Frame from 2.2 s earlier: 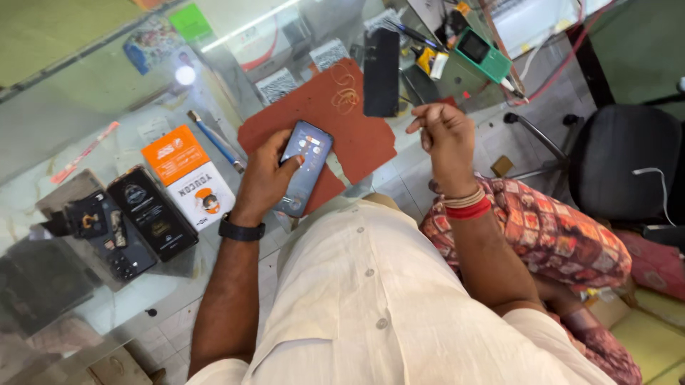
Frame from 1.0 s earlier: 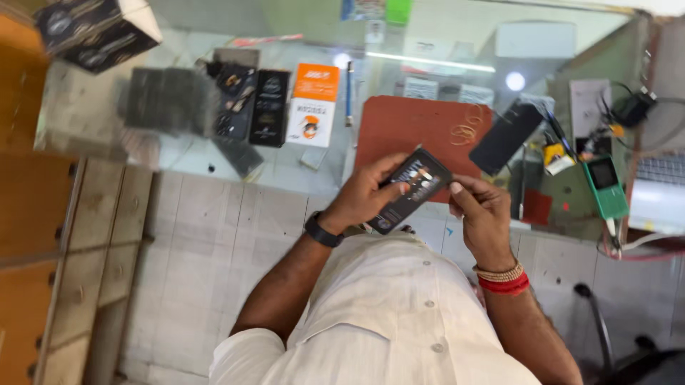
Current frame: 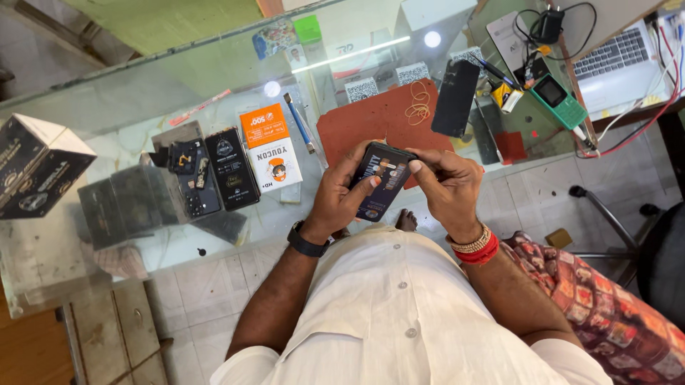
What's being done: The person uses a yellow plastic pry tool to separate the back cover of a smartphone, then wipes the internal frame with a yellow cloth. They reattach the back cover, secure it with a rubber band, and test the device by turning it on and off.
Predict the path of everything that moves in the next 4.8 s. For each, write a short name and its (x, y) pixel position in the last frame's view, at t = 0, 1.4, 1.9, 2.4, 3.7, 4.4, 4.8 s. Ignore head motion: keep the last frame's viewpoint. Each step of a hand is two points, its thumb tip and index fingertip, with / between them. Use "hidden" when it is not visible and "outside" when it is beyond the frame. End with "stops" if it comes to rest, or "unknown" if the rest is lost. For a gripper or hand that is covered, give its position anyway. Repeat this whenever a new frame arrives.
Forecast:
teal smartphone: (380, 182) (396, 171) (406, 171) (404, 178) (407, 174) (402, 158) (406, 155)
left hand: (378, 179)/(377, 141) (392, 168)/(396, 135) (405, 165)/(409, 128) (403, 176)/(413, 156) (406, 170)/(417, 156) (403, 156)/(413, 134) (406, 151)/(413, 124)
right hand: (414, 160)/(411, 151) (433, 163)/(414, 143) (445, 135)/(437, 139) (432, 152)/(426, 143) (442, 139)/(440, 151) (439, 151)/(432, 140) (441, 146)/(442, 129)

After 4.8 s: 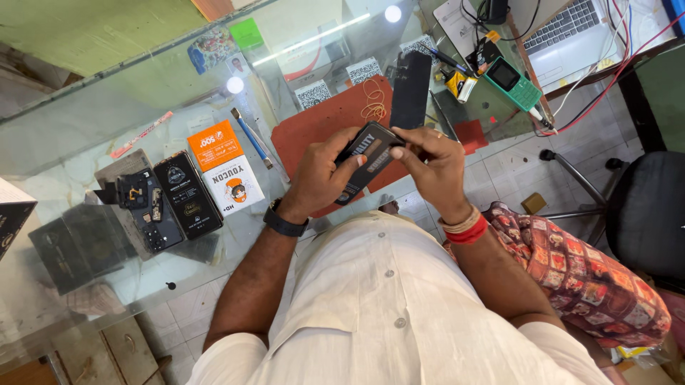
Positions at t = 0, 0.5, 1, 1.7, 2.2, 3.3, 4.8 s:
teal smartphone: (364, 161) (367, 147) (333, 126) (342, 130) (337, 131) (349, 183) (317, 127)
yellow rubber band: hidden hidden hidden hidden hidden (388, 172) (361, 130)
left hand: (363, 158)/(366, 129) (360, 138)/(358, 115) (336, 118)/(322, 97) (324, 126)/(317, 112) (331, 124)/(333, 108) (353, 181)/(354, 147) (316, 115)/(300, 99)
right hand: (398, 148)/(397, 130) (396, 124)/(399, 131) (366, 171)/(371, 160) (375, 158)/(383, 154) (387, 167)/(384, 150) (425, 160)/(422, 168) (398, 154)/(395, 155)

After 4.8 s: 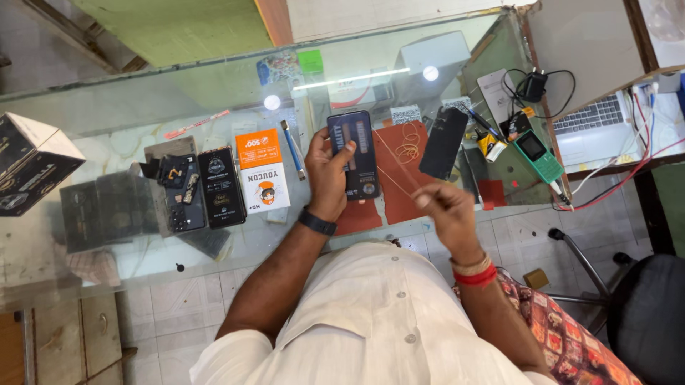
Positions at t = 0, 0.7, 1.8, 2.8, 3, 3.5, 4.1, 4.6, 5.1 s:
teal smartphone: (353, 155) (384, 152) (378, 145) (362, 122) (357, 128) (349, 161) (369, 162) (369, 170) (381, 174)
yellow rubber band: (410, 133) (410, 133) (410, 133) (410, 133) (410, 133) (412, 134) (395, 157) (416, 165) (408, 151)
left hand: (356, 145)/(345, 128) (385, 150)/(373, 141) (392, 140)/(369, 129) (387, 119)/(355, 104) (384, 124)/(351, 111) (374, 160)/(346, 146) (397, 170)/(371, 141) (394, 177)/(372, 146) (407, 189)/(382, 150)
right hand: (423, 196)/(420, 196) (375, 197)/(379, 185) (377, 191)/(378, 181) (378, 200)/(384, 161) (394, 198)/(389, 177) (417, 138)/(423, 135) (399, 151)/(406, 150) (492, 147)/(489, 170) (423, 166)/(423, 144)

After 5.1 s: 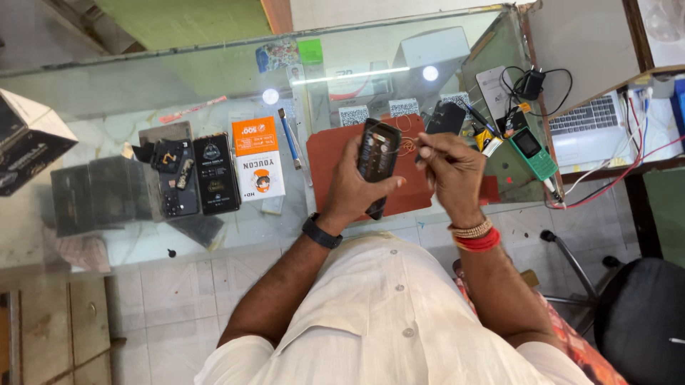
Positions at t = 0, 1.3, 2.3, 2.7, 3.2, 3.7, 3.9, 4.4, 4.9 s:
teal smartphone: (377, 166) (376, 176) (353, 168) (363, 184) (369, 175) (363, 165) (369, 158) (398, 153) (384, 202)
yellow rubber band: (405, 143) (385, 150) (369, 147) (364, 164) (367, 157) (359, 149) (364, 141) (385, 141) (378, 196)
left hand: (402, 181)/(378, 141) (377, 163)/(388, 146) (337, 147)/(376, 143) (344, 158)/(384, 158) (351, 149)/(386, 150) (341, 141)/(375, 136) (345, 136)/(376, 127) (384, 151)/(395, 120) (376, 225)/(385, 179)
right hand: (419, 159)/(420, 137) (379, 177)/(389, 153) (360, 211)/(379, 180) (369, 210)/(374, 183) (375, 195)/(378, 174) (372, 232)/(394, 164) (370, 225)/(385, 163) (414, 178)/(419, 156) (407, 208)/(397, 189)

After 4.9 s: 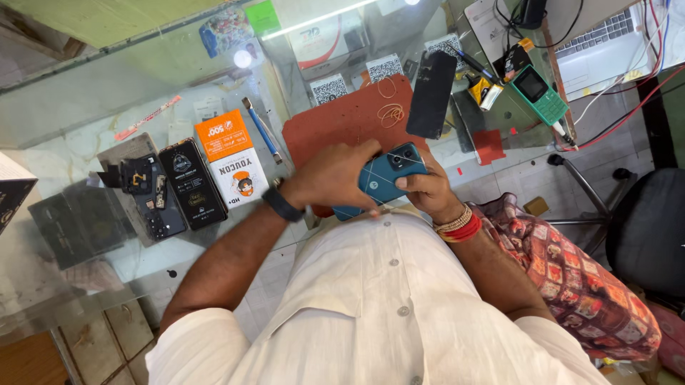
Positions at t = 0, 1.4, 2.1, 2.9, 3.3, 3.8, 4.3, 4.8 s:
teal smartphone: (380, 180) (375, 144) (344, 129) (345, 145) (347, 155) (364, 161) (368, 170) (370, 172)
yellow rubber band: (372, 178) (376, 149) (341, 118) (340, 137) (344, 148) (357, 152) (363, 162) (365, 164)
left hand: (376, 209)/(377, 155) (378, 168)/(362, 116) (311, 125)/(376, 93) (293, 134)/(339, 106) (327, 137)/(333, 122) (353, 149)/(357, 138) (360, 152)/(365, 143) (365, 151)/(370, 145)
right hand: (406, 181)/(392, 161) (425, 153)/(425, 141) (393, 170)/(405, 142) (347, 190)/(373, 133) (348, 196)/(375, 143) (381, 156)/(385, 144) (371, 148)/(377, 138) (375, 135)/(385, 134)

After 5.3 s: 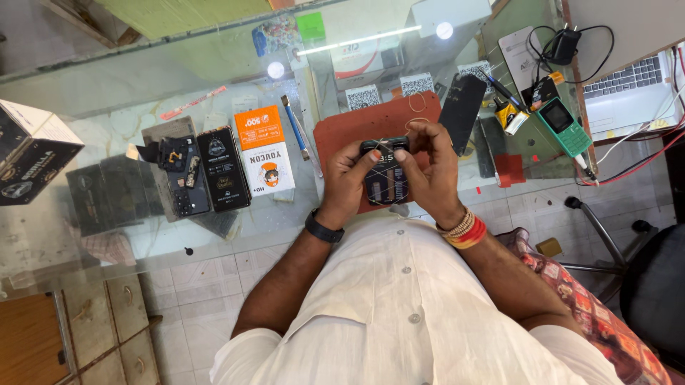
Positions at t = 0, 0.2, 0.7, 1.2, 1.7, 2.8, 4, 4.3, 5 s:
teal smartphone: (386, 171) (379, 169) (367, 167) (357, 163) (383, 161) (398, 131) (331, 13) (373, 83) (370, 127)
yellow rubber band: (383, 165) (374, 162) (365, 160) (353, 156) (381, 154) hidden hidden hidden hidden
yellow rubber band: (417, 102) (417, 102) (417, 102) (417, 102) (407, 140) (425, 110) (444, 82) (417, 105) (406, 125)
left hand: (374, 153)/(382, 147) (359, 145)/(369, 138) (361, 159)/(363, 147) (349, 151)/(358, 144) (373, 148)/(379, 141) (410, 126)/(406, 102) outside (384, 78)/(368, 46) (380, 121)/(370, 95)
right hand: (398, 152)/(411, 129) (386, 170)/(397, 141) (388, 170)/(392, 160) (418, 99)/(421, 100) (413, 133)/(414, 144) (403, 168)/(415, 73) (513, 97)/(500, 66) (405, 145)/(411, 41) (415, 124)/(414, 114)

